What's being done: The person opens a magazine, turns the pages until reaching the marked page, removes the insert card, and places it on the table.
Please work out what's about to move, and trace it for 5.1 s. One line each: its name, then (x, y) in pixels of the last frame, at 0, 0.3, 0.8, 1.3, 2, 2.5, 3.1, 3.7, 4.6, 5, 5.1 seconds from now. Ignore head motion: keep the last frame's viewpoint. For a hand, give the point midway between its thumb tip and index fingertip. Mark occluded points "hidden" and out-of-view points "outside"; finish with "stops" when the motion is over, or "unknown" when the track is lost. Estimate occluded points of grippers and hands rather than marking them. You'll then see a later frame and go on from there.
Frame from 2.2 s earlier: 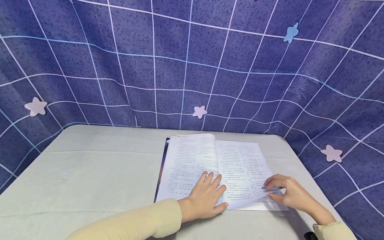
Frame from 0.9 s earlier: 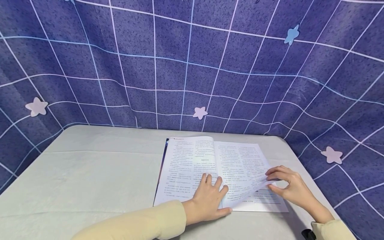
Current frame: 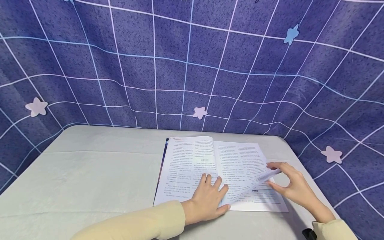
right hand: (264, 175) (265, 171) (266, 170) (266, 171) (259, 181) (257, 188) (256, 196) (256, 200) stops

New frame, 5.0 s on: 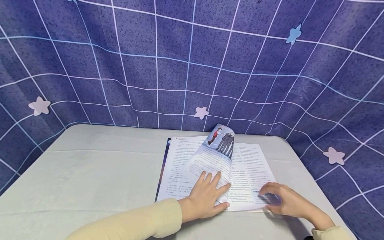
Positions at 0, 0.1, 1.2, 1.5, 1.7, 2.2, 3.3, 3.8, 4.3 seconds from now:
right hand: (258, 202) (259, 202) (263, 198) (263, 198) (263, 198) (262, 195) (261, 187) (262, 185) (264, 178)

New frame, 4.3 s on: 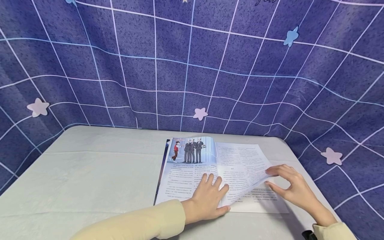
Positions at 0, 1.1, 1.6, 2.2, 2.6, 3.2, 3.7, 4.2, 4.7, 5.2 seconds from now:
right hand: (263, 179) (264, 170) (260, 172) (257, 173) (255, 173) (252, 171) (251, 168) (250, 165) (248, 163) (247, 163)

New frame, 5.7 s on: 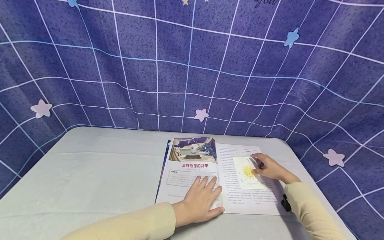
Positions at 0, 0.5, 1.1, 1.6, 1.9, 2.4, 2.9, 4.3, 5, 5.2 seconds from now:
white card with yellow sun: (250, 173) (250, 173) (249, 173) (249, 172) (249, 172) (249, 172) (249, 172) (253, 169) (254, 167) (256, 167)
right hand: (248, 163) (247, 164) (247, 163) (247, 163) (247, 163) (246, 163) (247, 162) (251, 160) (254, 157) (255, 156)

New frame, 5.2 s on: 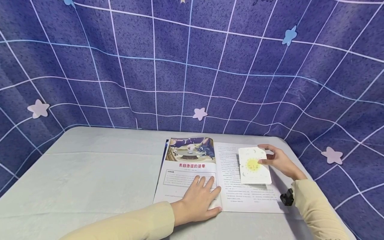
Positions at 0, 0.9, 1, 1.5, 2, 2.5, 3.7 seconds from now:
white card with yellow sun: (254, 165) (268, 166) (270, 166) (280, 169) (289, 171) (294, 173) (288, 176)
right hand: (253, 154) (268, 155) (271, 156) (281, 158) (288, 159) (291, 160) (287, 163)

